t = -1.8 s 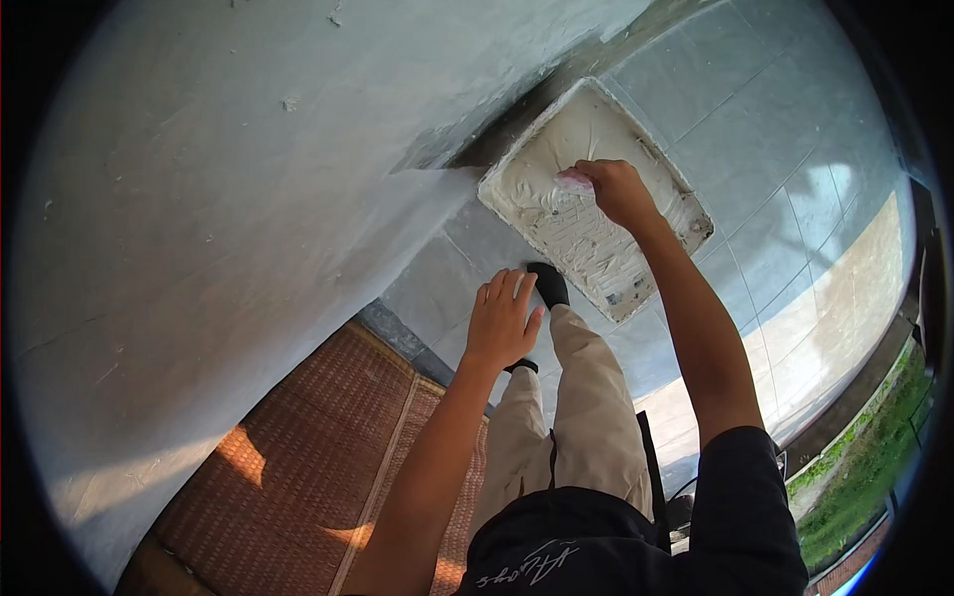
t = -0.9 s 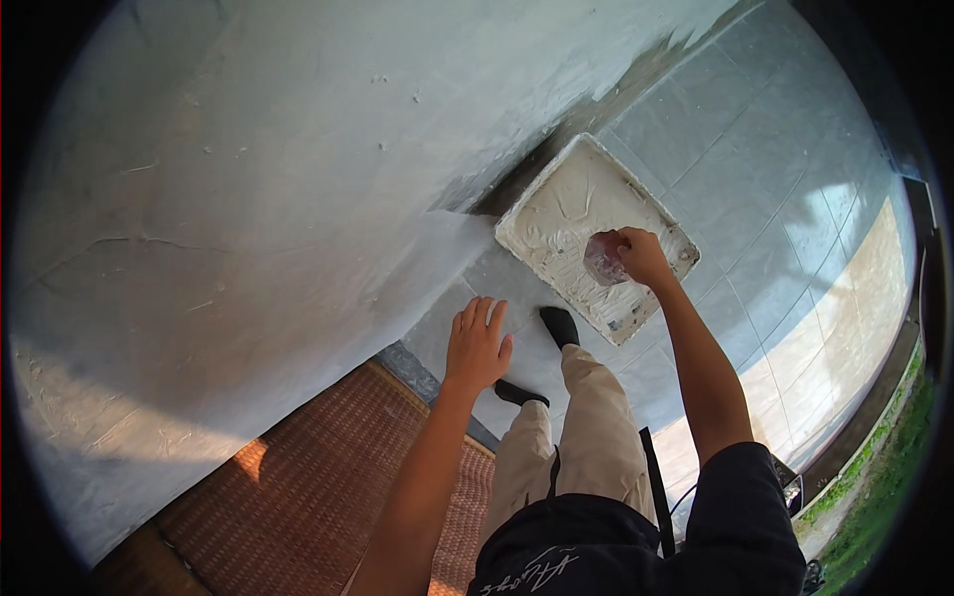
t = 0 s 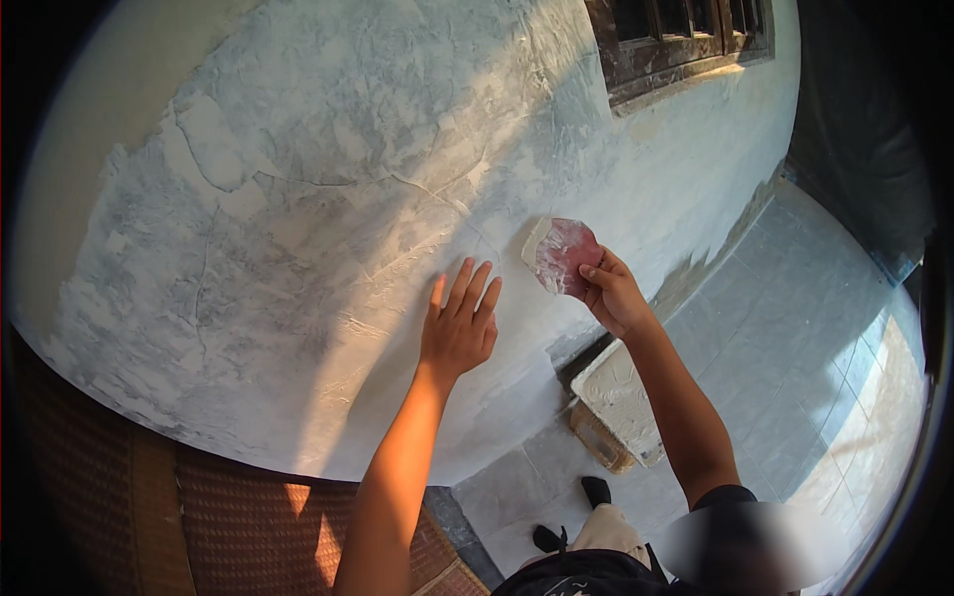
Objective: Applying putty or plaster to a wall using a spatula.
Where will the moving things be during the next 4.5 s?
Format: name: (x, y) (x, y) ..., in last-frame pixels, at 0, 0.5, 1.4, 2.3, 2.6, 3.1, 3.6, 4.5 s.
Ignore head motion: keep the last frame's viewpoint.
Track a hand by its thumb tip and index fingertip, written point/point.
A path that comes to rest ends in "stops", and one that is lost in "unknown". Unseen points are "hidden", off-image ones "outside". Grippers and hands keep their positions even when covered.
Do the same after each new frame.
red plastic putty spatula: (562, 255) (486, 125) (278, 51) outside outside outside outside outside
left hand: (488, 316)/(495, 281) (367, 210)/(367, 165) (225, 120)/(201, 97) (242, 119)/(210, 95) stops
right hand: (581, 266)/(571, 246) (508, 140)/(501, 107) (296, 96)/(262, 60) outside outside outside outside outside

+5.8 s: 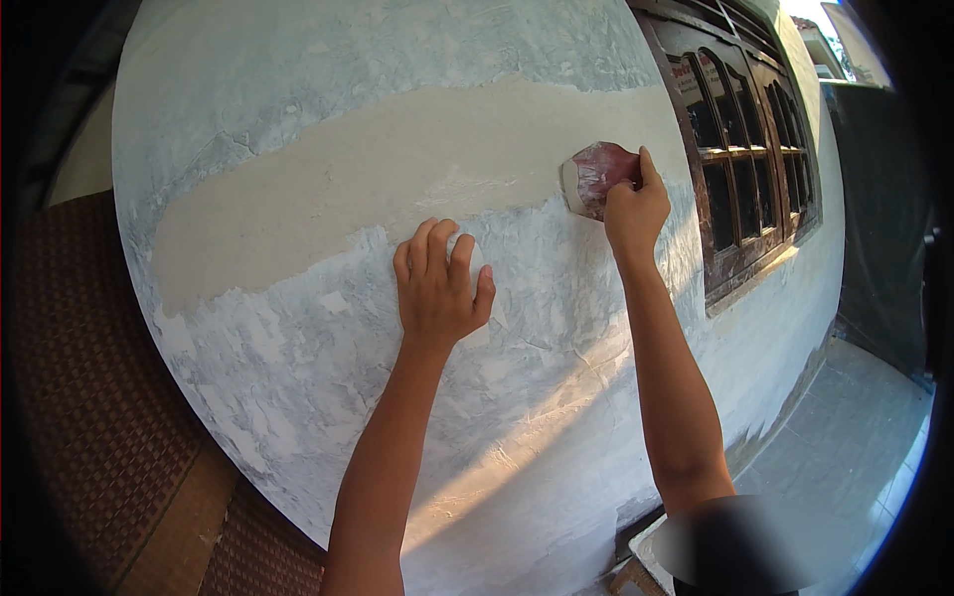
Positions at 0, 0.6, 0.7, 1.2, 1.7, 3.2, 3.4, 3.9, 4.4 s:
red plastic putty spatula: (599, 180) (542, 180) (553, 180) (548, 179) (587, 178) (589, 179) (599, 175) (589, 180) (662, 279)
left hand: (482, 265)/(469, 237) (476, 265)/(462, 237) (478, 265)/(463, 239) (478, 266)/(465, 240) (482, 267)/(471, 241) (480, 268)/(470, 242) (480, 269)/(469, 243) (481, 270)/(472, 244) (534, 328)/(536, 305)
right hand: (621, 186)/(639, 152) (576, 179)/(580, 136) (584, 180)/(591, 140) (582, 180)/(588, 141) (614, 181)/(625, 146) (617, 177)/(611, 133) (621, 175)/(617, 132) (619, 181)/(626, 148) (683, 287)/(690, 274)

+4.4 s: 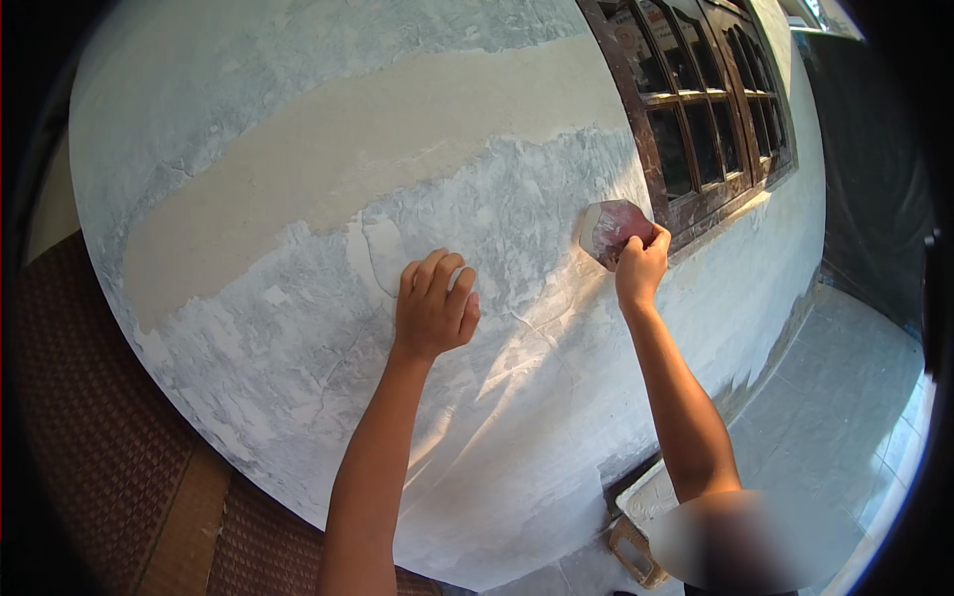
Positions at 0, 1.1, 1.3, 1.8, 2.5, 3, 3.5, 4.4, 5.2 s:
red plastic putty spatula: (614, 232) (666, 473) (662, 494) (648, 511) (640, 512) (642, 512) (660, 526) (631, 446) (530, 295)
left hand: (472, 295)/(469, 271) (626, 508)/(633, 489) (625, 527)/(630, 508) (617, 551)/(620, 533) (619, 564)/(619, 546) (620, 568)/(621, 551) (612, 573)/(613, 557) (580, 468)/(585, 443) (433, 325)/(428, 283)
right hand: (636, 239)/(644, 225) (676, 468)/(677, 461) (670, 490)/(670, 482) (656, 508)/(654, 501) (649, 511)/(638, 507) (647, 508)/(640, 506) (667, 519)/(663, 513) (642, 447)/(639, 438) (545, 301)/(535, 280)

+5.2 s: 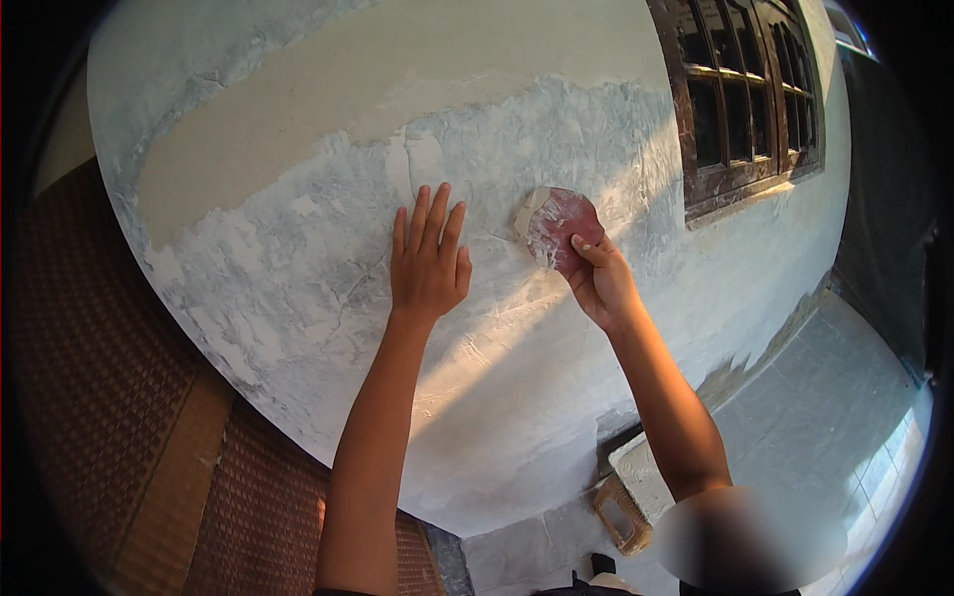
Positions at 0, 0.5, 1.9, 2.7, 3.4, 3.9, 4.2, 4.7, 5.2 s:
red plastic putty spatula: (559, 229) (416, 170) (359, 195) (332, 100) (331, 84) (346, 95) (355, 95) (362, 107) (368, 116)
left hand: (460, 248)/(460, 204) (303, 178)/(286, 147) (282, 189)/(262, 172) (293, 190)/(265, 172) stops
right hand: (574, 236)/(565, 215) (436, 198)/(424, 159) (362, 229)/(348, 196) (337, 71)/(279, 69) (345, 60)/(290, 50) (361, 76)/(324, 45) (368, 71)/(342, 34) (387, 86)/(373, 41) (397, 95)/(389, 46)

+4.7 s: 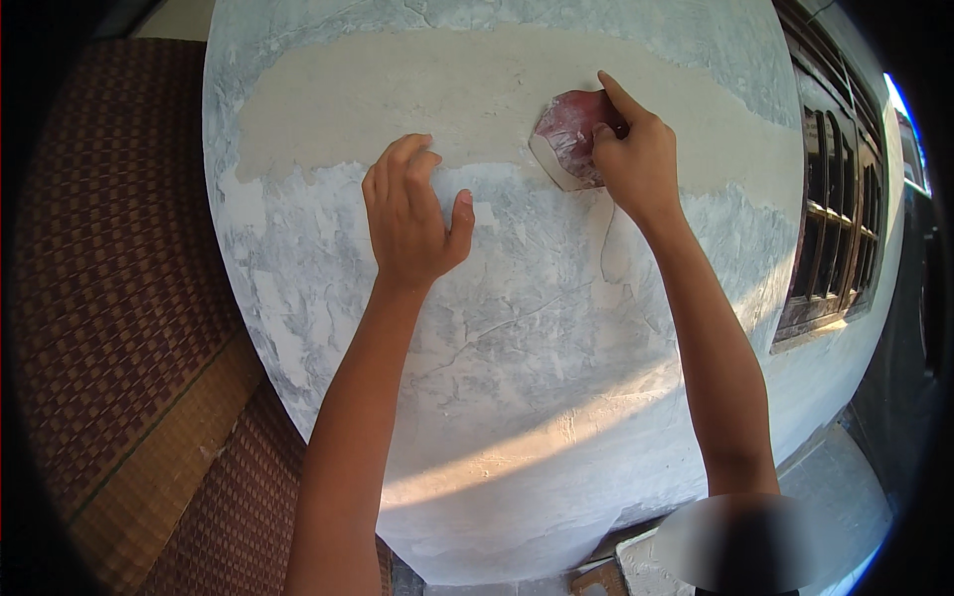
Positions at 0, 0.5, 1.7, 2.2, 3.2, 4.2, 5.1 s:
red plastic putty spatula: (574, 139) (577, 152) (561, 124) (541, 110) (538, 107) (579, 104) (578, 112)
right hand: (616, 133)/(610, 78) (622, 146)/(624, 92) (585, 105)/(524, 62) (560, 89)/(497, 63) (563, 85)/(502, 47) (604, 94)/(567, 45) (605, 105)/(579, 53)

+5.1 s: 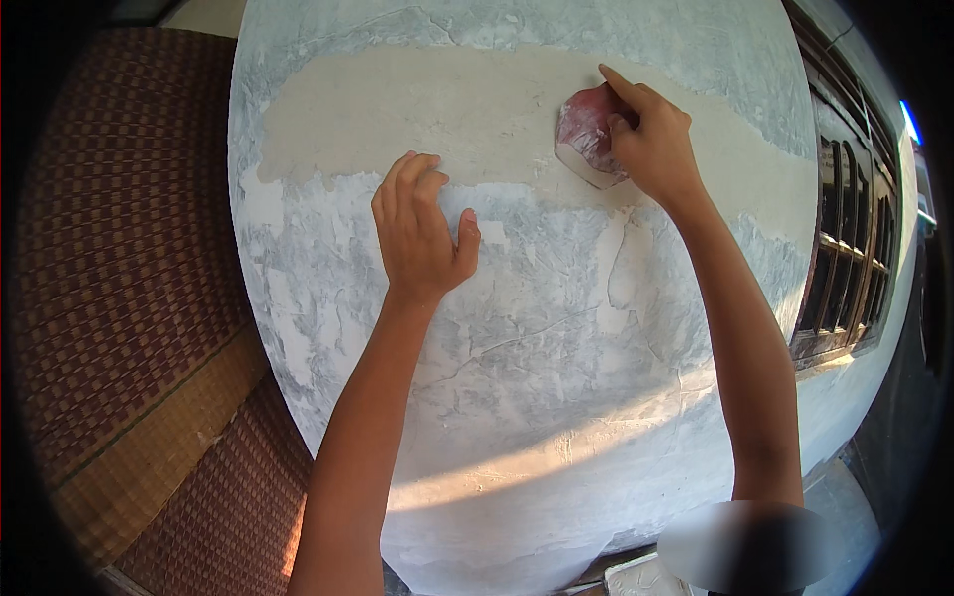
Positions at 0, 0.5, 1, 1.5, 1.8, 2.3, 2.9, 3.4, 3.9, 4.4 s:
red plastic putty spatula: (595, 136) (585, 148) (632, 131) (655, 133) (646, 126) (624, 154) (693, 155) (712, 330) (705, 472) (670, 562)
left hand: (472, 206)/(447, 173) (471, 207)/(447, 172) (475, 205)/(451, 171) (473, 206)/(449, 173) (473, 205)/(451, 172) (469, 209)/(452, 174) (476, 213)/(470, 182) (614, 374)/(623, 358) (655, 508)/(676, 494) (614, 579)/(630, 563)
right hand: (621, 130)/(598, 77) (620, 132)/(605, 79) (653, 127)/(638, 76) (666, 126)/(658, 77) (663, 123)/(657, 76) (649, 148)/(642, 99) (721, 157)/(731, 116) (732, 324)/(737, 290) (721, 469)/(722, 453) (680, 560)/(680, 554)

